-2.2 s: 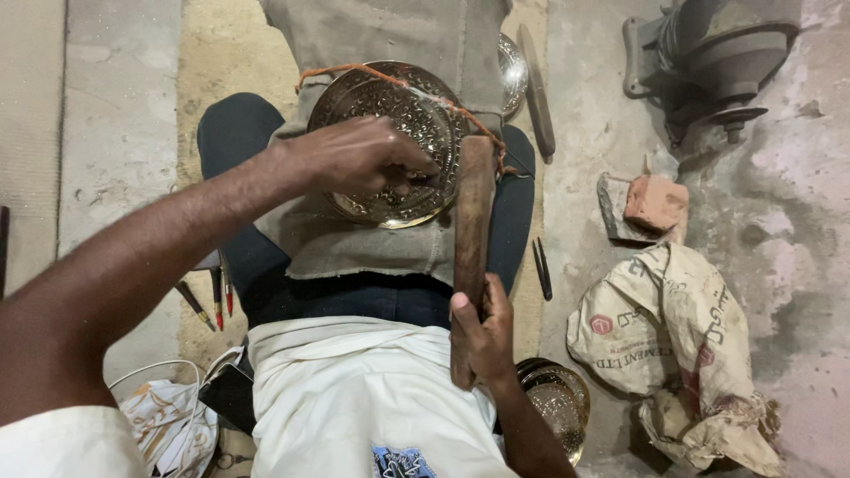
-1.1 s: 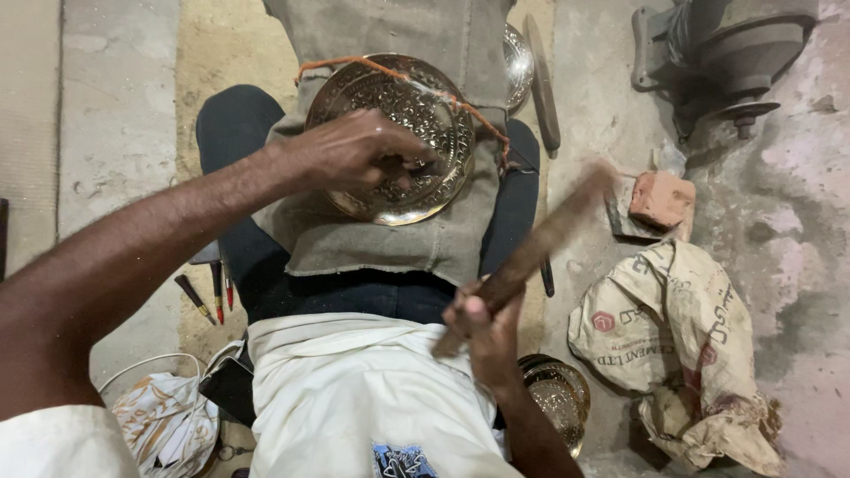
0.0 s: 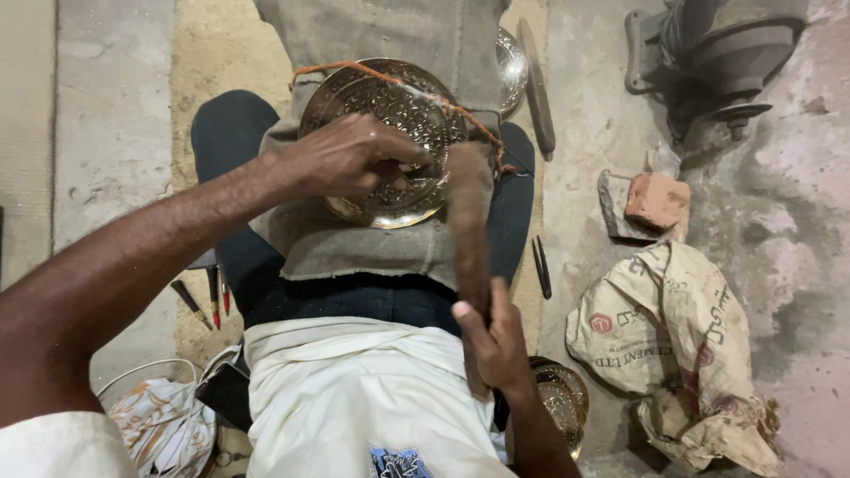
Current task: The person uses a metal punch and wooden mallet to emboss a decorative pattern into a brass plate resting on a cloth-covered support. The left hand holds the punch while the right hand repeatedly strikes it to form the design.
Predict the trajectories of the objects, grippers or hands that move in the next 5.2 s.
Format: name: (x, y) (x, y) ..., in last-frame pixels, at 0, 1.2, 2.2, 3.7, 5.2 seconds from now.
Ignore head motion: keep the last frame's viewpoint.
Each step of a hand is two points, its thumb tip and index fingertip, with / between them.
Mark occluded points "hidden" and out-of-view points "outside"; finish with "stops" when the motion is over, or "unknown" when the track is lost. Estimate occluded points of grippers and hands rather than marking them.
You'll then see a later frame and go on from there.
wooden mallet stick: (471, 266) (519, 191) (495, 155) (485, 164) (436, 118)
small metal punch: (410, 166) (385, 141) (382, 143) (381, 145) (343, 111)
left hand: (397, 165)/(428, 164) (381, 164)/(399, 140) (378, 166)/(392, 141) (372, 168)/(388, 146) (360, 142)/(364, 98)
right hand: (452, 305)/(459, 301) (497, 232)/(526, 193) (514, 201)/(510, 162) (501, 211)/(504, 177) (460, 181)/(467, 130)

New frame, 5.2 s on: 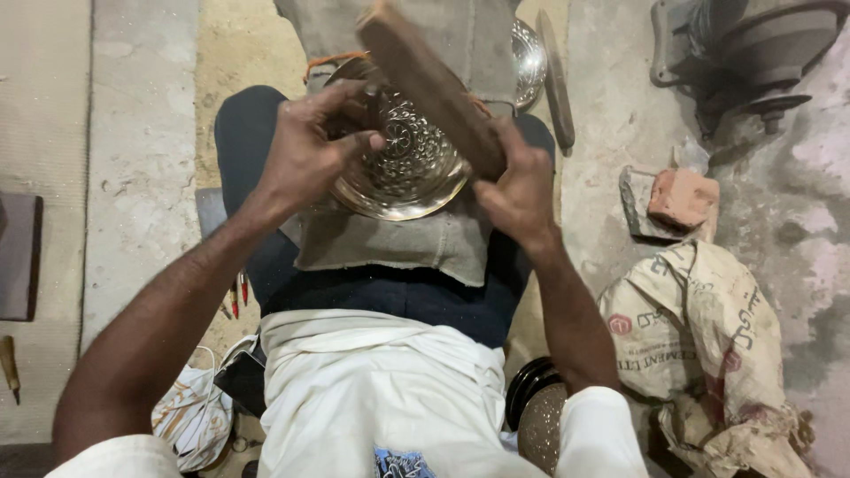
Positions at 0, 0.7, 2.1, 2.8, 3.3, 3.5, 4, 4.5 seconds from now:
wooden mallet stick: (452, 113) (515, 197) (522, 202) (537, 204) (553, 200) (551, 200) (567, 205) (516, 257)
small metal punch: (359, 106) (427, 153) (426, 153) (428, 155) (428, 155) (429, 152) (431, 155) (424, 177)
left hand: (376, 137)/(379, 93) (414, 162)/(444, 147) (410, 160)/(435, 152) (411, 164)/(439, 153) (415, 164)/(444, 152) (418, 164)/(446, 151) (405, 159)/(443, 152) (414, 185)/(443, 174)
right hand: (476, 177)/(483, 125) (512, 242)/(535, 203) (512, 244)/(539, 210) (513, 243)/(545, 213) (515, 239)/(545, 212) (518, 239)/(550, 212) (514, 243)/(533, 246) (495, 301)/(500, 278)

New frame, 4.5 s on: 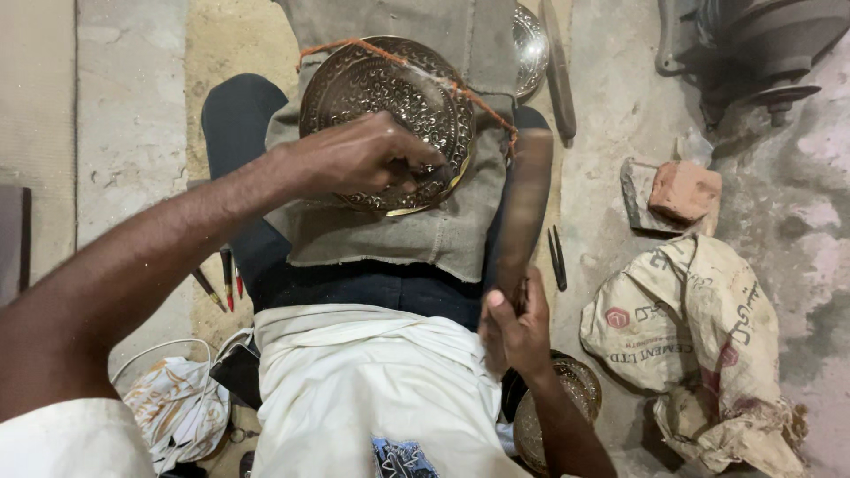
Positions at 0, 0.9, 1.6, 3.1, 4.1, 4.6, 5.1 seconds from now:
wooden mallet stick: (514, 250) (507, 245) (500, 247) (536, 229) (478, 80) (497, 97) (472, 102)
small metal punch: (421, 169) (423, 159) (419, 160) (369, 101) (343, 151) (347, 154) (351, 147)
left hand: (412, 177)/(441, 165) (420, 176)/(444, 149) (396, 163)/(441, 147) (380, 131)/(386, 113) (364, 159)/(360, 143) (353, 162)/(354, 138) (373, 166)/(363, 151)
right hand: (493, 295)/(498, 271) (490, 290)/(498, 275) (487, 293)/(495, 282) (513, 282)/(514, 263) (500, 110)/(468, 63) (507, 119)/(507, 90) (498, 118)/(487, 85)

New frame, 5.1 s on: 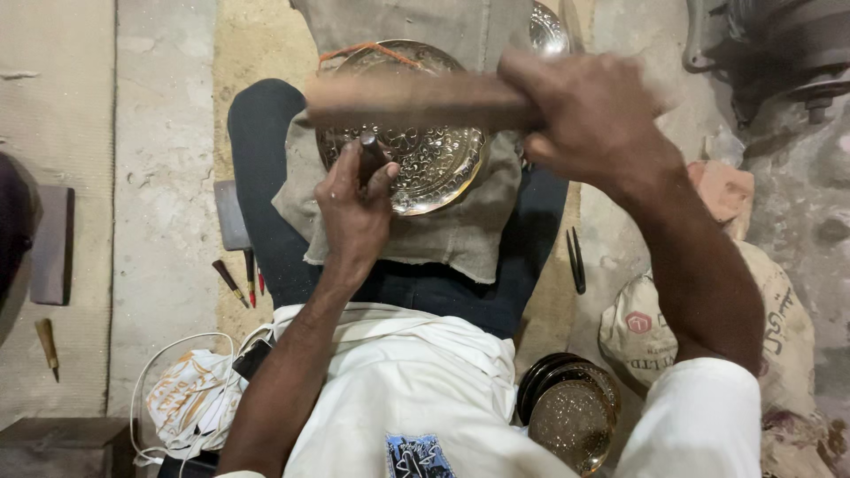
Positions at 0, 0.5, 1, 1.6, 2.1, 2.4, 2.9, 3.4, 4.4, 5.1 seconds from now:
wooden mallet stick: (489, 102) (487, 98) (530, 122) (497, 97) (512, 83) (509, 119) (532, 128) (511, 125) (533, 142) (508, 114)
left hand: (390, 167)/(380, 152) (392, 166)/(386, 150) (379, 158)/(388, 139) (383, 158)/(381, 135) (382, 155)/(382, 135) (375, 158)/(386, 134) (378, 157)/(385, 130) (388, 155)/(387, 136) (380, 156)/(387, 128) (394, 154)/(390, 135)
right hand: (515, 118)/(504, 85) (530, 122)/(519, 66) (544, 139)/(550, 114) (536, 124)/(532, 90) (500, 121)/(514, 67) (528, 136)/(527, 113) (550, 144)/(549, 120) (532, 138)/(525, 111) (552, 161)/(540, 132) (546, 146)/(543, 106)

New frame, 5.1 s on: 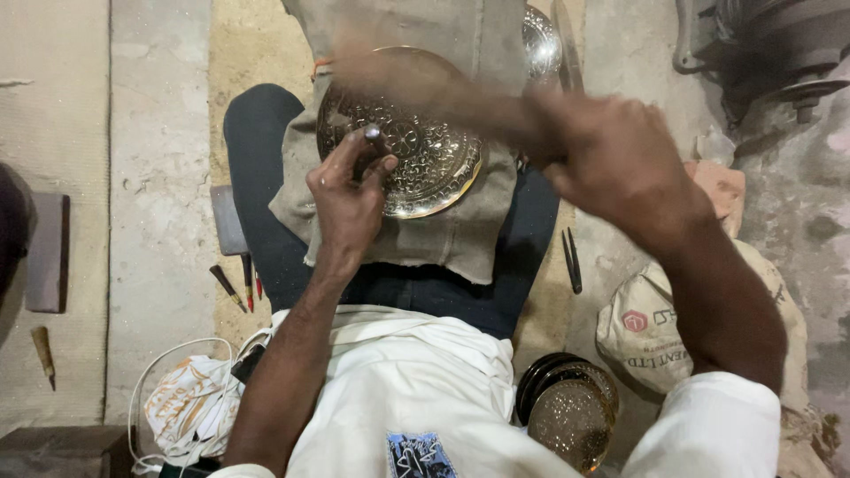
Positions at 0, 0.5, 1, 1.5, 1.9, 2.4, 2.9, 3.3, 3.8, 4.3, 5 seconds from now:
wooden mallet stick: (502, 117) (520, 114) (477, 120) (463, 105) (464, 120) (472, 105) (463, 112) (503, 93) (531, 128) (554, 141) (489, 70)
small metal punch: (371, 142) (396, 131) (389, 145) (399, 134) (396, 141) (403, 134) (399, 139) (403, 128) (313, 98) (385, 99) (395, 103)
left hand: (390, 157)/(386, 139) (401, 155)/(409, 127) (388, 151)/(404, 137) (397, 156)/(403, 131) (383, 158)/(406, 127) (399, 153)/(407, 130) (394, 150)/(409, 132) (391, 146)/(405, 123) (351, 117)/(333, 93) (407, 116)/(406, 84) (408, 123)/(407, 94)
right hand: (540, 148)/(537, 108) (526, 151)/(540, 116) (507, 136)/(496, 111) (509, 137)/(498, 92) (499, 142)/(499, 106) (496, 147)/(489, 107) (522, 147)/(501, 112) (503, 127)/(516, 97) (510, 179)/(544, 134) (520, 191)/(545, 159) (544, 82)/(531, 58)

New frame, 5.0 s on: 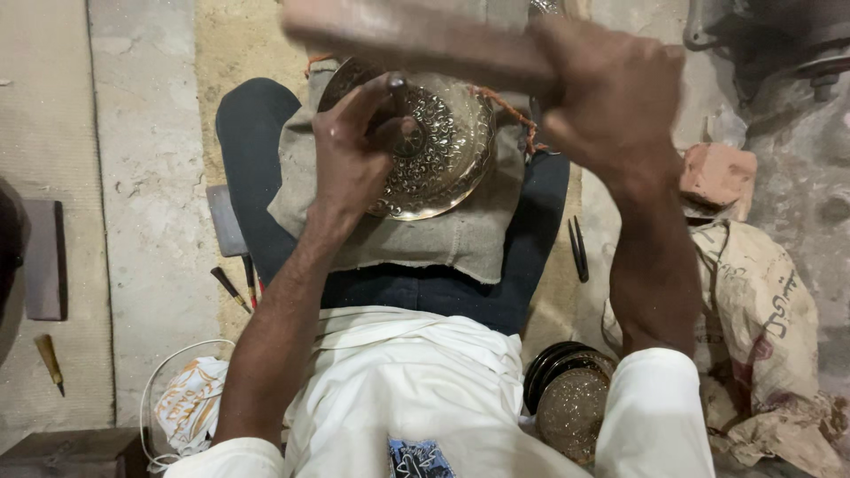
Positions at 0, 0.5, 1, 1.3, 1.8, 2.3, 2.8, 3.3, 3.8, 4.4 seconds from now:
wooden mallet stick: (491, 56) (477, 52) (477, 40) (482, 68) (469, 57) (461, 52) (499, 77) (509, 77) (529, 54) (499, 87)
small metal punch: (393, 93) (383, 95) (382, 91) (379, 100) (383, 92) (388, 93) (406, 89) (415, 90) (418, 89) (412, 95)
left hand: (408, 114)/(406, 83) (408, 110)/(391, 77) (403, 107)/(392, 79) (379, 106)/(394, 83) (405, 111)/(392, 76) (400, 113)/(394, 79) (399, 112)/(412, 73) (410, 109)/(418, 76) (410, 103)/(425, 71) (412, 105)/(420, 94)
right hand: (550, 67)/(537, 43) (544, 83)/(532, 45) (532, 80)/(515, 31) (516, 76)/(533, 63) (521, 64)/(523, 52) (518, 94)/(514, 48) (546, 131)/(539, 81) (566, 108)/(549, 71) (544, 91)/(547, 68) (563, 104)/(550, 90)

